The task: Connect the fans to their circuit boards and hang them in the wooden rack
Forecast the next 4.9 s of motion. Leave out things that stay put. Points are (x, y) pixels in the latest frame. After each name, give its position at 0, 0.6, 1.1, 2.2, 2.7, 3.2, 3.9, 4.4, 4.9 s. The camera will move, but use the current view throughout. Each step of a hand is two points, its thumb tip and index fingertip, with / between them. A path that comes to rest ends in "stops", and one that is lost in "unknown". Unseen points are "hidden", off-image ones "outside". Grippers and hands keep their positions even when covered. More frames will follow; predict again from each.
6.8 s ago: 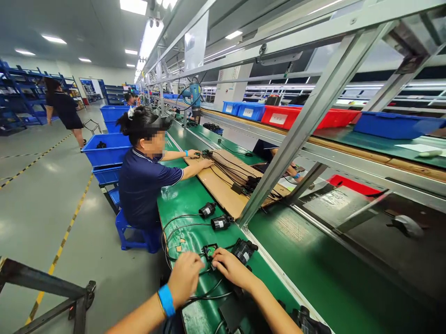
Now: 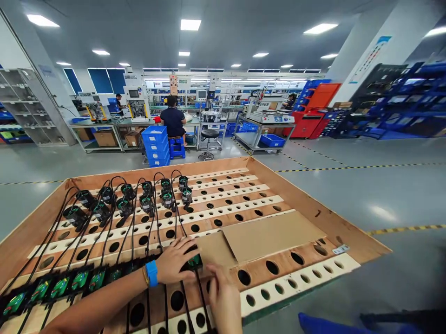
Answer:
pair of black fans wired to circuit boards: (185, 227) (182, 225) (177, 223) (177, 223) hidden hidden hidden hidden hidden
left hand: (194, 276)/(202, 250) (192, 271)/(200, 247) (140, 275)/(151, 244) (74, 315)/(78, 293) (240, 272)/(249, 260) unknown
right hand: (215, 278)/(205, 268) (173, 328)/(166, 308) (184, 291)/(178, 282) (200, 285)/(198, 278) (226, 254)/(230, 242) unknown

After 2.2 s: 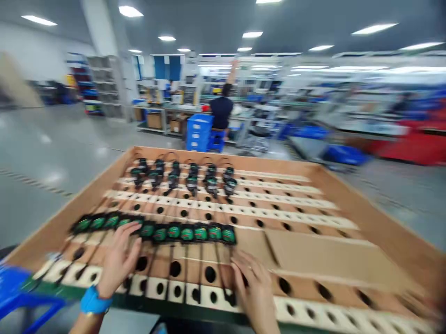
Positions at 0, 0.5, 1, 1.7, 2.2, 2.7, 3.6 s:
left hand: (142, 241)/(144, 228) (292, 279)/(306, 272) unknown
right hand: (240, 269)/(237, 262) (269, 256)/(276, 246) unknown

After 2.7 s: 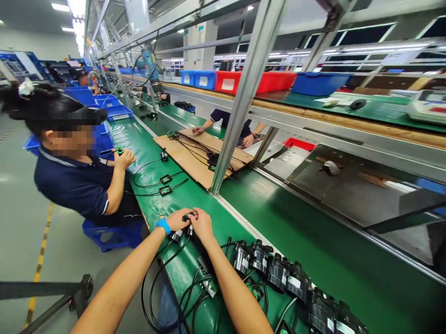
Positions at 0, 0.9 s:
left hand: (190, 222)/(196, 214) (159, 222)/(160, 219)
right hand: (192, 216)/(193, 210) (218, 288)/(204, 260)

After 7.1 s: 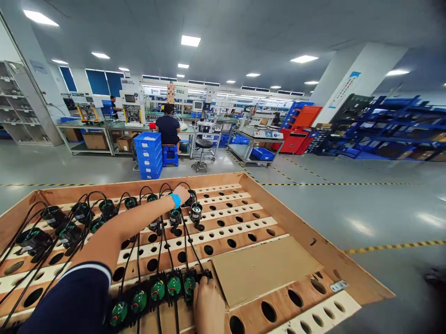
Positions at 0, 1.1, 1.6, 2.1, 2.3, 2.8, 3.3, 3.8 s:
right hand: (203, 283)/(201, 286) (234, 282)/(244, 263) unknown

